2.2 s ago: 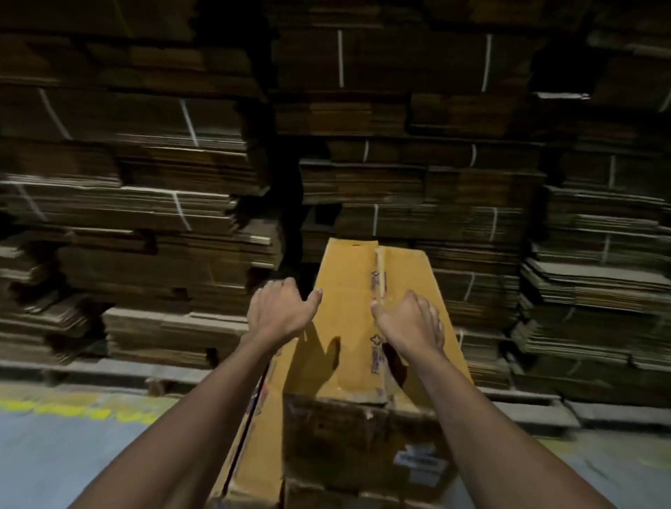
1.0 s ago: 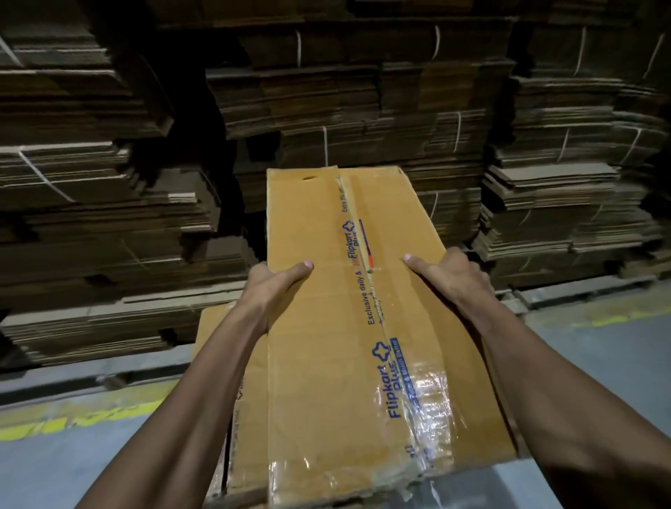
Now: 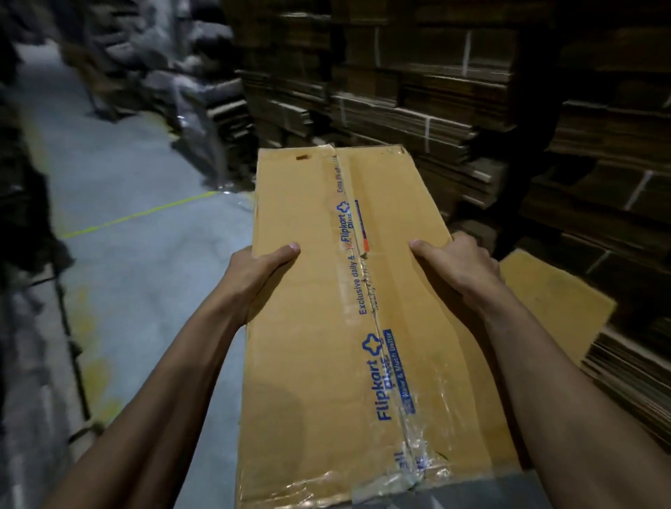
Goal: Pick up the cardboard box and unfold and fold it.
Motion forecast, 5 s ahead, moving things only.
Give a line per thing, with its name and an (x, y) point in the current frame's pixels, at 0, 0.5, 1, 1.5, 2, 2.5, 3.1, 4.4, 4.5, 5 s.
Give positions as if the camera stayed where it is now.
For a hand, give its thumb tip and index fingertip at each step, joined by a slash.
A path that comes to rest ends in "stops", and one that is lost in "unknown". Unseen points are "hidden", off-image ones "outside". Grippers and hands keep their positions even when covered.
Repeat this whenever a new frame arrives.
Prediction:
brown cardboard box with Flipkart tape: (369, 315) (242, 416) (270, 501) outside outside outside outside (265, 487) (266, 489) outside
left hand: (299, 245)/(295, 251) (170, 381)/(149, 380) (214, 479)/(191, 482) (218, 508)/outside outside outside outside outside outside outside
right hand: (412, 235)/(441, 245) (270, 348)/(301, 339) (288, 436)/(305, 423) (282, 468)/(297, 448) (281, 479)/(297, 464) outside/(315, 497) (299, 504)/(314, 486) outside outside outside/(305, 505)

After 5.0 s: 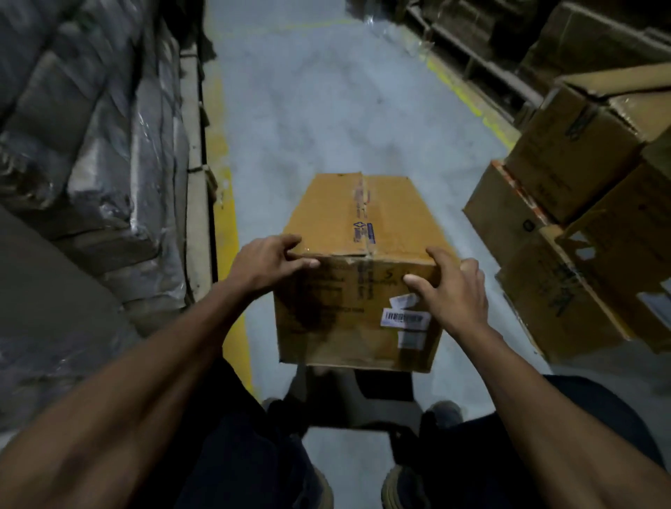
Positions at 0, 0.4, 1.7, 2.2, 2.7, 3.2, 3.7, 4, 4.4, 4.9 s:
brown cardboard box with Flipkart tape: (362, 268) (369, 276) (369, 225) (360, 271) (364, 265) (358, 270) (356, 284) (356, 273) (357, 271) (358, 268)
left hand: (322, 262)/(299, 240) (317, 170)/(284, 189) (322, 232)/(277, 167) (314, 184)/(258, 147) (315, 273)/(294, 284) (309, 239)/(283, 263) (312, 275)/(298, 294) (312, 277)/(292, 284) (362, 293)/(356, 284) (350, 271)/(332, 269)
right hand: (407, 272)/(430, 247) (432, 186)/(460, 167) (426, 236)/(472, 174) (416, 199)/(476, 156) (423, 273)/(430, 286) (410, 227)/(423, 249) (394, 275)/(418, 274) stops

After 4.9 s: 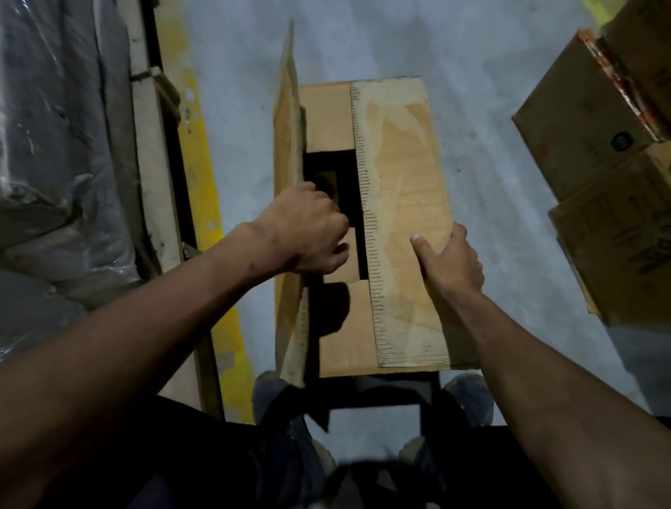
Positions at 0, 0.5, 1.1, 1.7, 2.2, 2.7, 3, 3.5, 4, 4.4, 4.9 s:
brown cardboard box with Flipkart tape: (365, 226) (353, 234) (364, 230) (358, 230) (380, 232) (364, 234) (364, 215) (354, 197) (348, 195) (354, 227) (349, 222)
left hand: (352, 240)/(325, 234) (286, 273)/(265, 268) (282, 269)/(279, 284) (282, 269)/(277, 285) (282, 270)/(276, 285) (281, 270)/(276, 287) (280, 243)/(277, 265) (346, 242)/(335, 241) (366, 222)/(336, 252) (371, 347)/(354, 321) (359, 366)/(344, 360)
right hand: (416, 231)/(448, 230) (415, 231)/(446, 230) (412, 234)/(453, 217) (384, 264)/(381, 191) (524, 237)/(568, 191) (444, 234)/(455, 252) (448, 218)/(453, 231) (439, 227)/(448, 244) (437, 238)/(438, 252) (442, 269)/(443, 256) (430, 292)/(442, 275)

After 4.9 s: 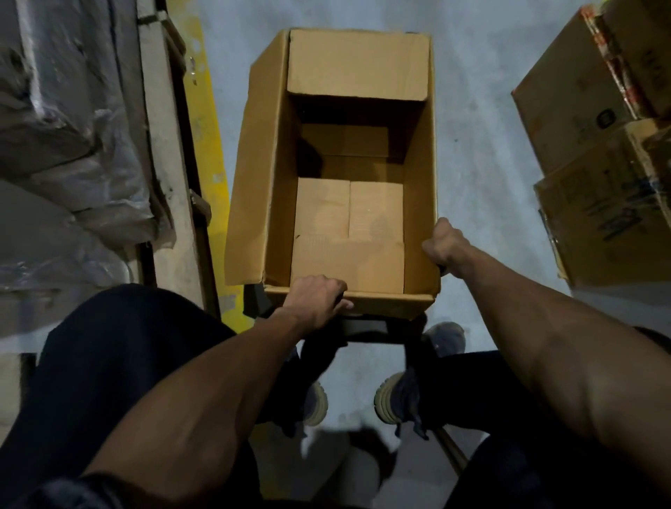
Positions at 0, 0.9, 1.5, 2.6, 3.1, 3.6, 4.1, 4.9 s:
brown cardboard box with Flipkart tape: (351, 173) (352, 218) (351, 193) (350, 175) (344, 190) (347, 199) (351, 197) (371, 192)
left hand: (352, 301)/(339, 297) (353, 161)/(355, 175) (347, 110)/(346, 112) (345, 71)/(349, 56) (323, 129)/(316, 97) (275, 201)/(257, 197) (272, 180)/(266, 191) (255, 161)/(242, 179)
right hand: (419, 241)/(432, 228) (420, 178)/(434, 164) (421, 149)/(427, 140) (416, 149)/(428, 138) (420, 150)/(428, 140) (420, 212)/(430, 212) (436, 192)/(441, 190) (499, 184)/(498, 180)

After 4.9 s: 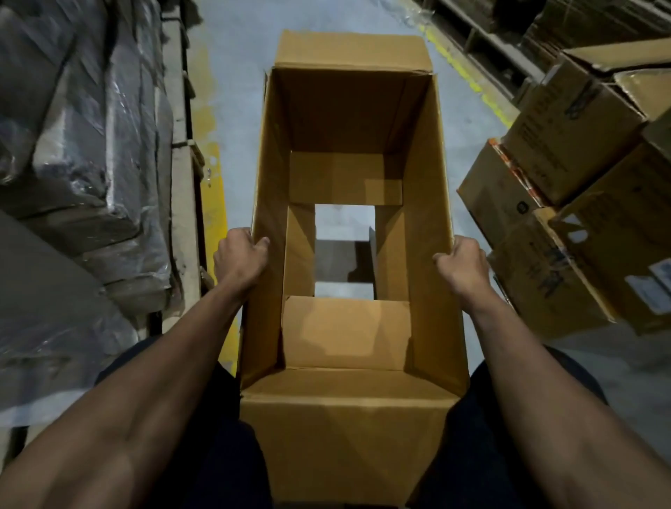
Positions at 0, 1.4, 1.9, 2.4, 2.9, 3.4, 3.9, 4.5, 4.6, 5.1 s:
brown cardboard box with Flipkart tape: (351, 257) (342, 242) (344, 239) (356, 235) (357, 232) (360, 211) outside outside outside outside
left hand: (267, 238)/(257, 251) (379, 344)/(371, 318) (375, 333)/(364, 326) (286, 212)/(247, 161) (264, 213)/(251, 217) (277, 215)/(272, 220) (254, 30)/(270, 37) outside outside outside
right hand: (439, 249)/(439, 247) (438, 231)/(435, 228) (438, 226)/(435, 225) (442, 225)/(443, 226) (454, 233)/(451, 232) (438, 211)/(438, 210) outside outside outside outside

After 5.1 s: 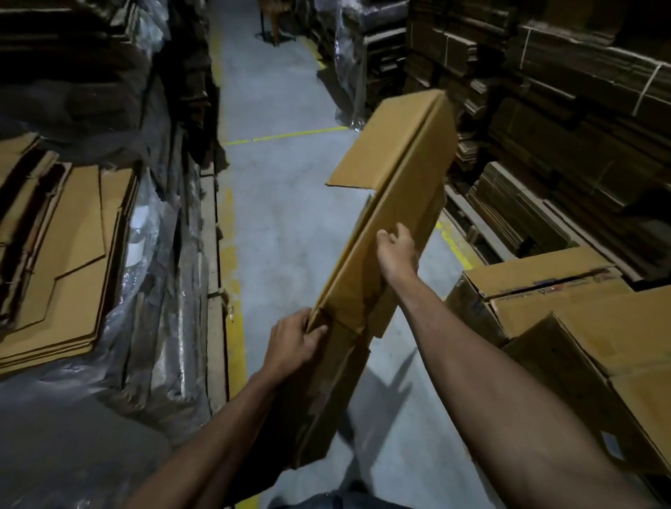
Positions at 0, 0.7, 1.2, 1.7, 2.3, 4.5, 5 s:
brown cardboard box with Flipkart tape: (362, 278) (343, 219) (338, 225) (327, 234) (315, 261) (297, 258) (240, 205)
left hand: (324, 326)/(317, 328) (316, 203)/(311, 207) (302, 207)/(302, 211) (292, 225)/(304, 238) (261, 311)/(281, 323) (229, 255)/(231, 281) (99, 256)/(136, 298)
right hand: (382, 230)/(397, 224) (416, 282)/(427, 312) (390, 250)/(392, 247) (385, 242)/(385, 239) (380, 252)/(383, 250) (398, 307)/(386, 317) unknown

